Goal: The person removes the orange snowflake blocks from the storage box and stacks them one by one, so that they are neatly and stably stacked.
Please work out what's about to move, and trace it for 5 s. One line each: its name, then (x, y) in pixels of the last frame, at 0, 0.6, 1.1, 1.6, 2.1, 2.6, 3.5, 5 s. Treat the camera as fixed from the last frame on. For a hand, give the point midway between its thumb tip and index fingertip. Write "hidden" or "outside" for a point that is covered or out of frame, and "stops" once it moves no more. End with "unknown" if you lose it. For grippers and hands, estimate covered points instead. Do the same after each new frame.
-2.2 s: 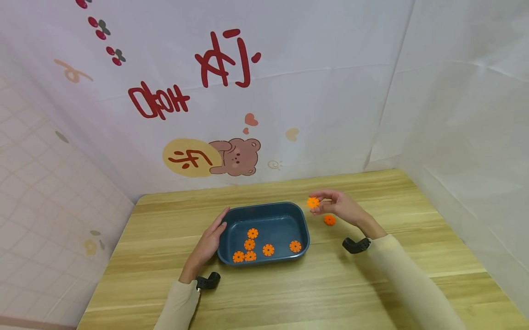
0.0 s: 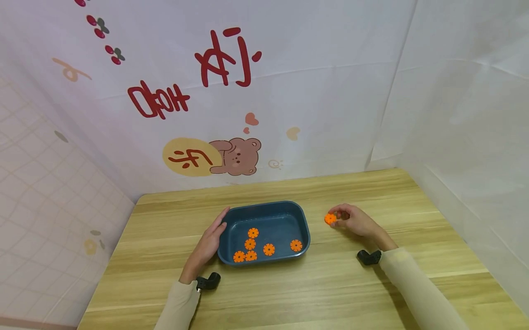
orange snowflake block: (296, 246) (296, 246) (296, 246) (296, 246) (296, 246) (294, 246) (295, 244) (292, 229)
right hand: (331, 222) (332, 222) (326, 214) (303, 223) (291, 237) (293, 247) (296, 248) (294, 230)

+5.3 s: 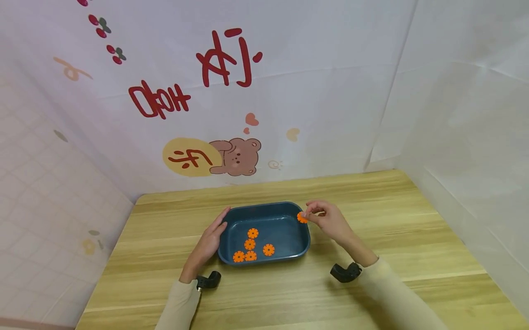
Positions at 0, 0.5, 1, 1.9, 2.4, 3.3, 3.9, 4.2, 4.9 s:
orange snowflake block: (303, 217) (327, 206) (338, 204) (335, 213) (330, 217) stops
right hand: (305, 218) (331, 206) (339, 203) (335, 215) (330, 219) (329, 222) (311, 203) (284, 205) (253, 231)

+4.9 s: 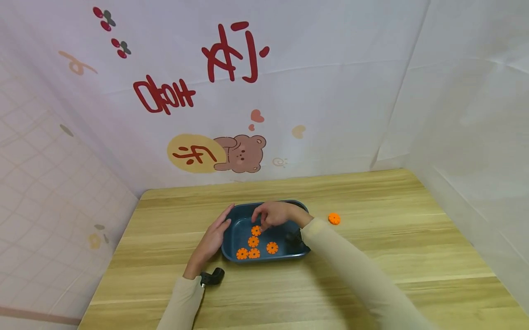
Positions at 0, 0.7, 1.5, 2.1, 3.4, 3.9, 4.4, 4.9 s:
orange snowflake block: (256, 231) (256, 231) (259, 233) (262, 226) (317, 210) (333, 206) (338, 210) (336, 215)
right hand: (256, 229) (255, 232) (260, 234) (260, 227) (317, 211) (332, 209) (338, 213) (336, 217)

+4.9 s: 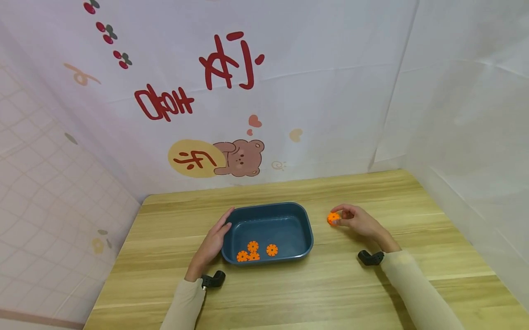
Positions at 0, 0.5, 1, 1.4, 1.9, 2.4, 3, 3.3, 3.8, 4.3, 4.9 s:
orange snowflake block: (272, 250) (272, 250) (272, 250) (272, 250) (272, 250) (272, 250) (272, 250) (271, 250) (272, 250) (271, 246) (267, 234)
right hand: (335, 219) (333, 222) (333, 223) (333, 213) (292, 215) (269, 236) (270, 249) (269, 251) (272, 252) (272, 247) (267, 235)

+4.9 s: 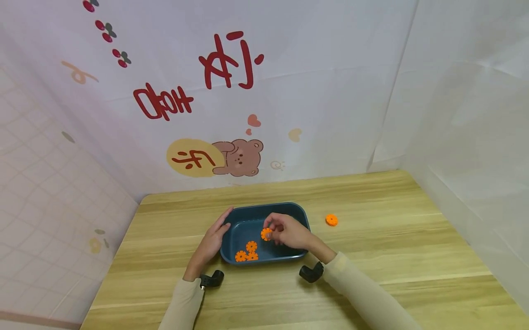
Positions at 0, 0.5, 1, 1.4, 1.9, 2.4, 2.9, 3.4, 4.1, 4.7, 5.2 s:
orange snowflake block: (266, 234) (281, 219) (298, 213) (310, 211) (325, 208) (331, 214) (331, 216) stops
right hand: (265, 235) (279, 221) (296, 215) (310, 213) (324, 212) (330, 218) (330, 220) (331, 222) (331, 216) (296, 201) (261, 220)

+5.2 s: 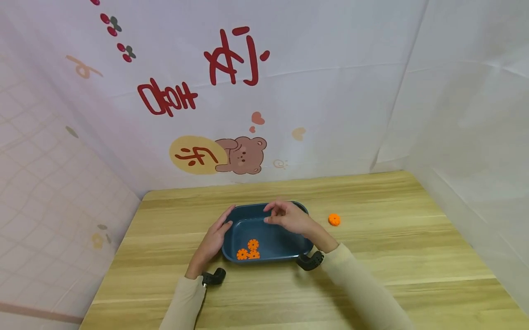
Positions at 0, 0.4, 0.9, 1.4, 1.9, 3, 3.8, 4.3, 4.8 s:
orange snowflake block: (253, 245) (253, 245) (253, 245) (253, 245) (254, 244) (258, 223) (284, 212) (307, 207) (326, 207)
right hand: (264, 218) (250, 231) (251, 243) (252, 247) (254, 246) (255, 228) (281, 217) (304, 212) (325, 209)

